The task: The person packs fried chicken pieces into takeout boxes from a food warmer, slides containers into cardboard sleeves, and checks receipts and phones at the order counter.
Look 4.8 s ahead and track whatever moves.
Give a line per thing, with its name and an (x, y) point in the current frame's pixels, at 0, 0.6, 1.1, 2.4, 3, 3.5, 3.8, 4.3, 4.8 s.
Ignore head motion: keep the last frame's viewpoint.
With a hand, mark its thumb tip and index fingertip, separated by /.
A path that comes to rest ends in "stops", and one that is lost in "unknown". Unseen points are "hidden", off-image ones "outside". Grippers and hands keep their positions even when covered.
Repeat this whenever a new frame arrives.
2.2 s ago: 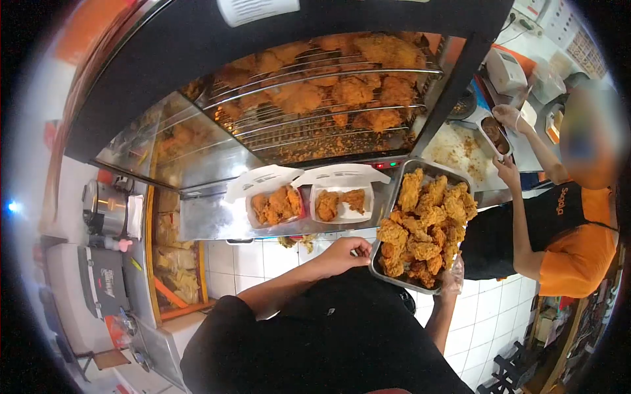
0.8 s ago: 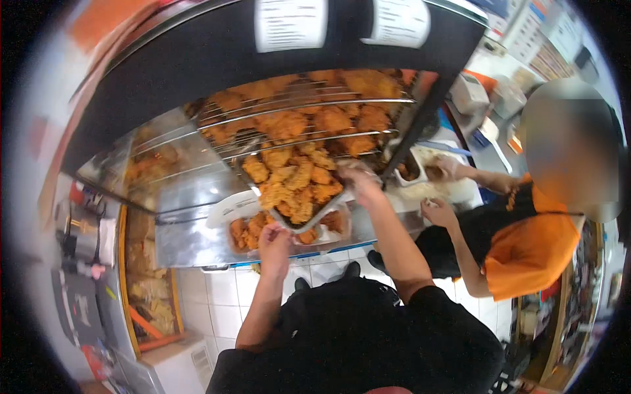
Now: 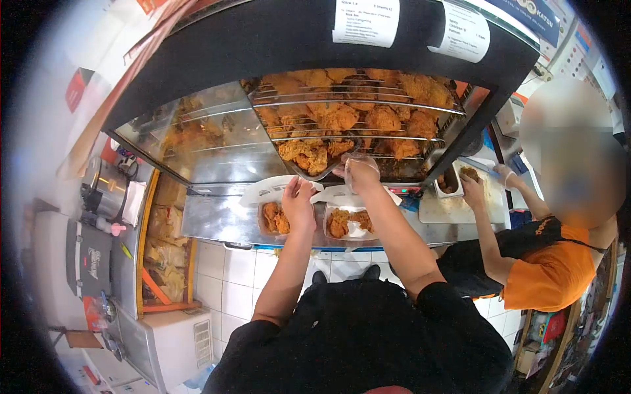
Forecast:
metal tray of fried chicken: (314, 150) (280, 129) (284, 127) hidden hidden hidden hidden hidden hidden
left hand: (306, 183)/(298, 178) (283, 212)/(276, 202) (257, 159)/(229, 160) (191, 366)/(203, 365) unknown
right hand: (344, 158)/(344, 156) (302, 152)/(301, 151) (360, 209)/(353, 191) (263, 348)/(277, 328) (102, 270)/(109, 255) (113, 261)/(121, 247) (116, 257)/(125, 246) (115, 255)/(123, 245) (111, 277)/(119, 264)

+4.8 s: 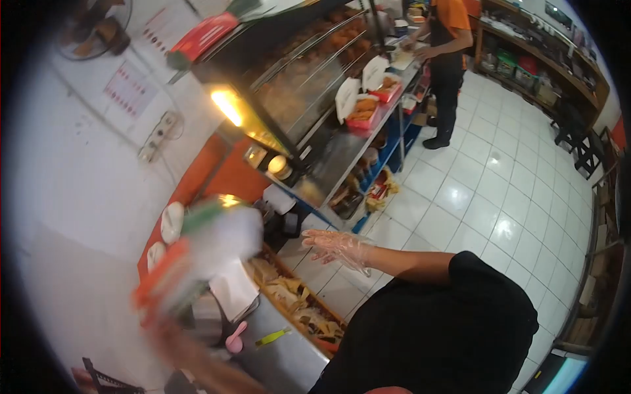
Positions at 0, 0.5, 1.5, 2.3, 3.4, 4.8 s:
white paper food box with orange and green lid: (202, 251) (478, 138) (524, 67) (495, 31) (446, 10) (392, 29)
white paper food box with orange and green lid: (202, 251) (471, 146) (524, 74) (494, 37) (442, 16) (411, 45)
white paper food box with orange and green lid: (202, 251) (476, 140) (524, 67) (495, 31) (443, 16) (407, 51)
left hand: (164, 321)/(150, 312) (446, 141)/(433, 127) (511, 68)/(508, 71) (492, 34)/(491, 36) (443, 13)/(440, 16) (413, 44)/(409, 49)
right hand: (323, 240)/(310, 234) (509, 141)/(487, 140) (535, 72)/(530, 72) (506, 34)/(500, 37) (450, 11)/(447, 14) (390, 26)/(390, 31)

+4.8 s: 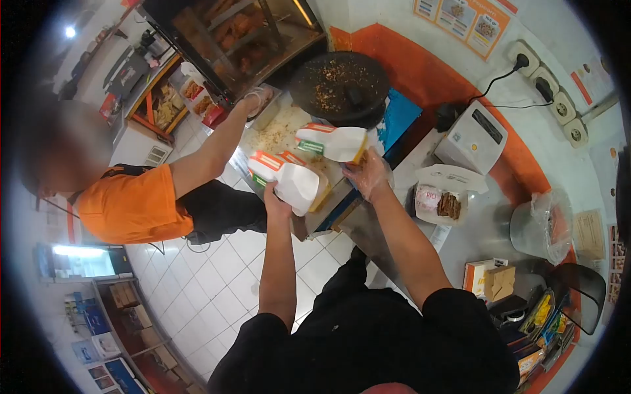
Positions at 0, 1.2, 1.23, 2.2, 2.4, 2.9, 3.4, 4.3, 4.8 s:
white paper food box with orange and green lid: (333, 142) (377, 141) stops
white paper food box with orange and green lid: (286, 181) (301, 181) stops
white paper food box with orange and green lid: (301, 177) (334, 144) stops
orange and blue katsu takeout box: (441, 202) (441, 202) (441, 202) (441, 202) (441, 202) (441, 202) (448, 206) (448, 215) (447, 216)
left hand: (275, 182)/(280, 172) (382, 151)/(383, 150) (383, 148)/(385, 147) (417, 269)/(420, 264) (417, 268)/(414, 268) (438, 288)/(446, 285) (434, 231)/(444, 229) (436, 237)/(444, 237) (434, 238)/(442, 238)
right hand: (373, 148)/(358, 146) (407, 211)/(409, 202) (407, 218)/(410, 208) (449, 292)/(429, 267) (448, 303)/(432, 282) (447, 280)/(450, 269) (489, 238)/(493, 233) (434, 265)/(442, 254) (432, 266)/(442, 254)

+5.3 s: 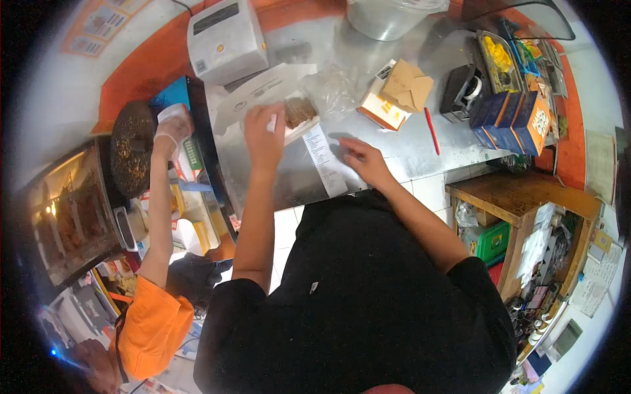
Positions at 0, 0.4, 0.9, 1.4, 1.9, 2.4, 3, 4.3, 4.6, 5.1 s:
orange and blue katsu takeout box: (286, 110) (286, 110) (286, 110) (286, 110) (286, 110) (278, 120) (269, 132) (273, 146) stops
small bag of green vegetables: hidden hidden hidden outside (296, 111) (287, 133) (287, 133) (287, 133) (287, 133) hidden
brown sauce packet: hidden hidden (528, 123) (526, 122) (535, 171) (341, 138) (289, 116) hidden hidden hidden
left hand: (285, 115)/(283, 102) outside outside outside (283, 104)/(275, 98) (236, 133)/(227, 126) (229, 174)/(225, 164) (249, 167)/(244, 171) (253, 173)/(239, 168) (264, 180)/(250, 162)
right hand: (347, 157)/(344, 140) (470, 185)/(467, 171) (524, 180)/(522, 178) (523, 121)/(527, 127) (533, 173)/(530, 174) (360, 138)/(354, 132) (311, 91)/(314, 68) (298, 133)/(298, 126) (301, 132)/(308, 127) (300, 165)/(292, 124)

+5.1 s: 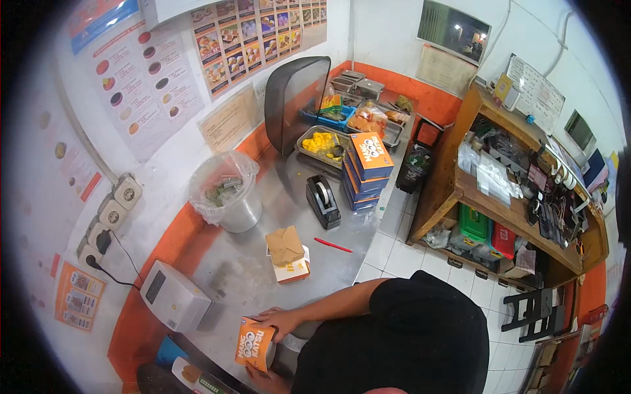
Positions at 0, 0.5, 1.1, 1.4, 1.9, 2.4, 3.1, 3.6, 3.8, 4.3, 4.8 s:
orange and blue katsu takeout box: (256, 345) (256, 342) (253, 334) (253, 336) (253, 336) (242, 339) (247, 331) (244, 336) (247, 337) (248, 343) (248, 343)
left hand: (263, 367)/(245, 362) (269, 366)/(254, 361) (270, 342)/(243, 331) (270, 345)/(244, 332) (263, 349)/(239, 340) (257, 355)/(229, 349) (254, 352)/(223, 353) (254, 343)/(231, 341) (246, 342)/(232, 338) (290, 353)/(283, 353) (366, 305)/(366, 302)
right hand: (276, 343)/(249, 325) (274, 334)/(254, 326) (280, 319)/(269, 316) (338, 211)/(339, 209) (343, 213)/(344, 213) (338, 232)/(343, 234) (255, 340)/(260, 332) (305, 309)/(305, 306) (328, 273)/(327, 271) (332, 283)/(328, 279) (412, 276)/(410, 274)

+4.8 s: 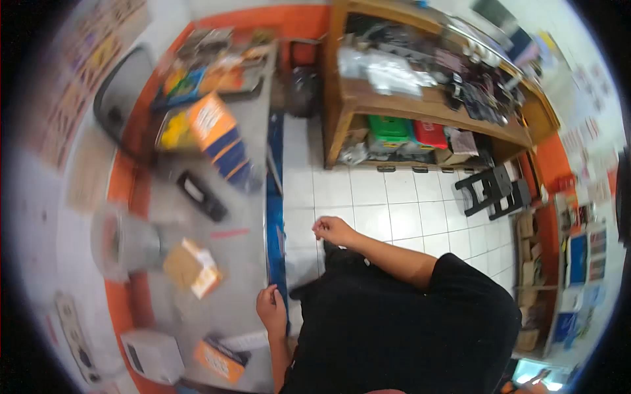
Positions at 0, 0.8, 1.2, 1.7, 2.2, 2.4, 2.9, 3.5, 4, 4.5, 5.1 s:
printed paper receipt: hidden hidden (455, 76) (455, 76) (455, 76) (455, 76) (455, 76) (455, 76) (455, 76) (458, 74) (467, 81)
left hand: (277, 291)/(276, 288) (435, 168)/(430, 174) (440, 127)/(438, 131) (472, 127)/(471, 128) (490, 126)/(488, 127) (491, 125)/(488, 127) (490, 123)/(487, 124) (539, 61)/(538, 57) (510, 51)/(504, 50) (461, 86)/(459, 84) (470, 71)/(469, 69)
right hand: (317, 232)/(315, 230) (472, 172)/(471, 171) (485, 147)/(484, 147) (500, 125)/(500, 125) (502, 121)/(504, 118) (502, 120)/(504, 117) (500, 118)/(504, 115) (471, 85)/(472, 80) (460, 80)/(461, 77) (460, 74)/(459, 73) (468, 81)/(465, 79)

